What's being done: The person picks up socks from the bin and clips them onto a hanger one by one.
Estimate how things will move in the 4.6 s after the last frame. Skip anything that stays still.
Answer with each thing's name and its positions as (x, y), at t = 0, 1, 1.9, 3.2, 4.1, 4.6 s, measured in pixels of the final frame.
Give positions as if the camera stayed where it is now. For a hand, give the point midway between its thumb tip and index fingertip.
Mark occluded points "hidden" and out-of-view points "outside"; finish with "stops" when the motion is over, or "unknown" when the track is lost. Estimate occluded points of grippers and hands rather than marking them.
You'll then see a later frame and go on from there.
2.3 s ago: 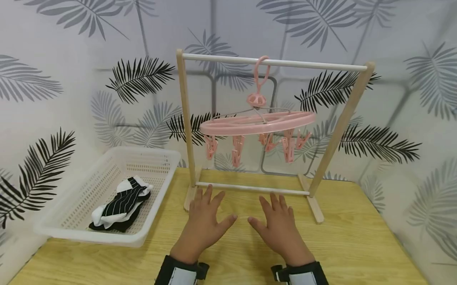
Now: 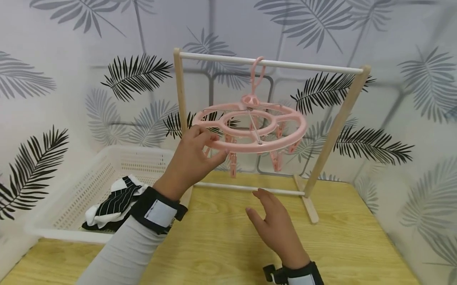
black sock with white pinstripes: (117, 200) (117, 200) (117, 200) (130, 201) (131, 207) (133, 208)
left hand: (223, 147) (225, 147) (221, 145) (142, 181) (145, 185) (143, 185)
right hand: (249, 194) (232, 162) (233, 164) (241, 168) stops

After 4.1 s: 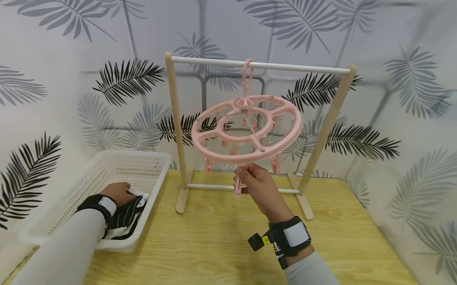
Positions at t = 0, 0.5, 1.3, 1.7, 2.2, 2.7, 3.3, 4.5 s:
black sock with white pinstripes: (127, 211) (129, 212) (128, 208) (134, 199) (160, 177) (180, 189) (207, 207) (236, 216)
left hand: (141, 188) (138, 189) (143, 178) (148, 166) (162, 151) (176, 162) (205, 181) (232, 190)

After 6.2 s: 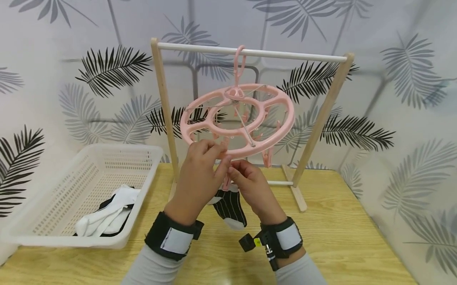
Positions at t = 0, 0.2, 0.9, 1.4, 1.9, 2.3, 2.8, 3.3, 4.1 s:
pink round clip hanger: (237, 118) (238, 118) (236, 119) (231, 120) (227, 121) (231, 121) stops
left hand: (230, 150) (229, 150) (225, 148) (218, 149) (210, 150) (210, 150) (210, 151) (207, 148) (202, 145)
right hand: (227, 165) (227, 165) (226, 162) (238, 167) (263, 160) (253, 155) (246, 156) (241, 162) (242, 166)

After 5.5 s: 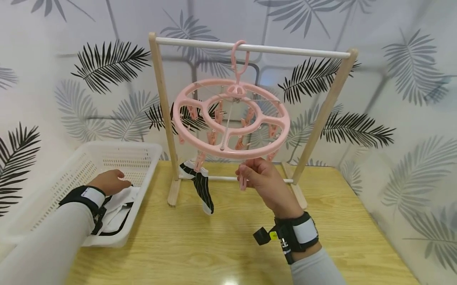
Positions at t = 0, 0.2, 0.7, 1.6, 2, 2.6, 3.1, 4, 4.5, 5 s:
plain white sock: (119, 202) (120, 203) (121, 206) (122, 197) (132, 192) (147, 197) (199, 217) (225, 214) (224, 215) (228, 212)
left hand: (137, 177) (138, 180) (137, 189) (140, 174) (151, 167) (175, 171) (211, 189) (237, 189) (237, 184) (236, 182)

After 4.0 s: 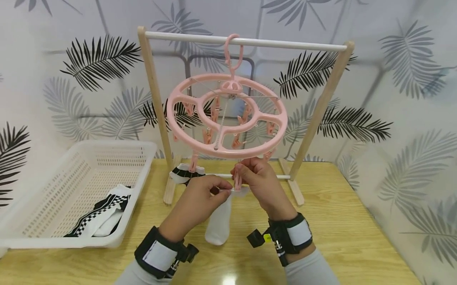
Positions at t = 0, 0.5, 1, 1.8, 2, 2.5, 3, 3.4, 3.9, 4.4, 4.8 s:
plain white sock: (221, 214) (220, 215) (224, 211) (204, 197) stops
left hand: (233, 187) (234, 182) (233, 180) (237, 155) (239, 148) (237, 147) (228, 148) (226, 150) (221, 150) (216, 148) (211, 151)
right hand: (236, 166) (236, 165) (238, 163) (237, 160) (236, 161) (235, 162) (232, 163) (233, 166) (248, 166) (270, 154) (249, 154)

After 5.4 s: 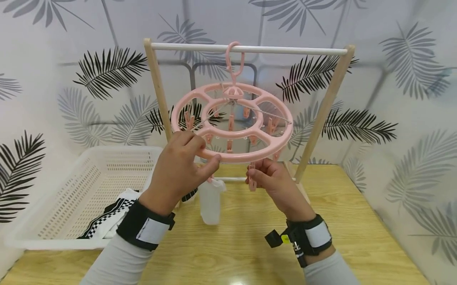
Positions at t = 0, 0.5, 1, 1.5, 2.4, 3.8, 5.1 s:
black and white checkered sock: (112, 212) (112, 212) (112, 212) (112, 212) (126, 209) (122, 204) (143, 176)
left hand: (213, 153) (210, 149) (186, 138) (150, 132) (150, 191) (144, 188) (155, 158)

